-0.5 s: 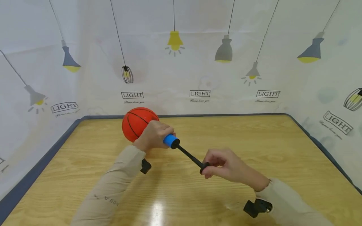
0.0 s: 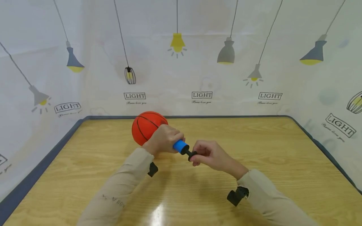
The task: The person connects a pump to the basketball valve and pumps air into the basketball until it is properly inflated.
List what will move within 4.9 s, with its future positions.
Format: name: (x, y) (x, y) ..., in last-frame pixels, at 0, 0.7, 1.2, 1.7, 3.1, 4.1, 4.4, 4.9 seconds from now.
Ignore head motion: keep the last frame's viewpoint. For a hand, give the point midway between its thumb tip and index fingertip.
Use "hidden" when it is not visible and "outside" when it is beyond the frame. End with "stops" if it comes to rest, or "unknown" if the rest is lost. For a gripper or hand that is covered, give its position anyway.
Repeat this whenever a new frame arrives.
small orange basketball: (149, 129) (148, 131) (155, 133) (163, 133) (169, 123) (175, 127) stops
blue hand pump with black plunger: (178, 145) (176, 146) (183, 152) (188, 151) (185, 151) (186, 156) (186, 157) (193, 161)
left hand: (182, 140) (180, 142) (185, 145) (190, 144) (173, 124) (177, 129) (178, 129) (184, 132)
right hand: (193, 155) (195, 151) (187, 151) (191, 150) (191, 157) (178, 146) (178, 145) (184, 152)

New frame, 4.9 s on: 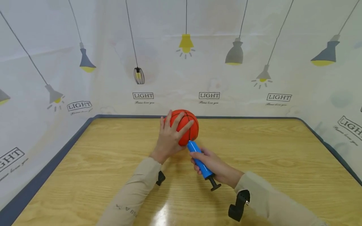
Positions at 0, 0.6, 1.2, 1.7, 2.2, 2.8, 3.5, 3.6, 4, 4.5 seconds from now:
small orange basketball: (183, 127) (184, 131) (185, 131) (184, 130) (171, 128) (172, 135) stops
blue hand pump with black plunger: (200, 160) (203, 162) (205, 163) (205, 163) (209, 175) (218, 170) (208, 158) (207, 156) stops
left hand: (191, 132) (191, 135) (192, 133) (192, 132) (176, 125) (177, 133) stops
right hand: (191, 151) (196, 154) (197, 154) (197, 154) (198, 163) (208, 159) (202, 148) (202, 147) (203, 147) (205, 145)

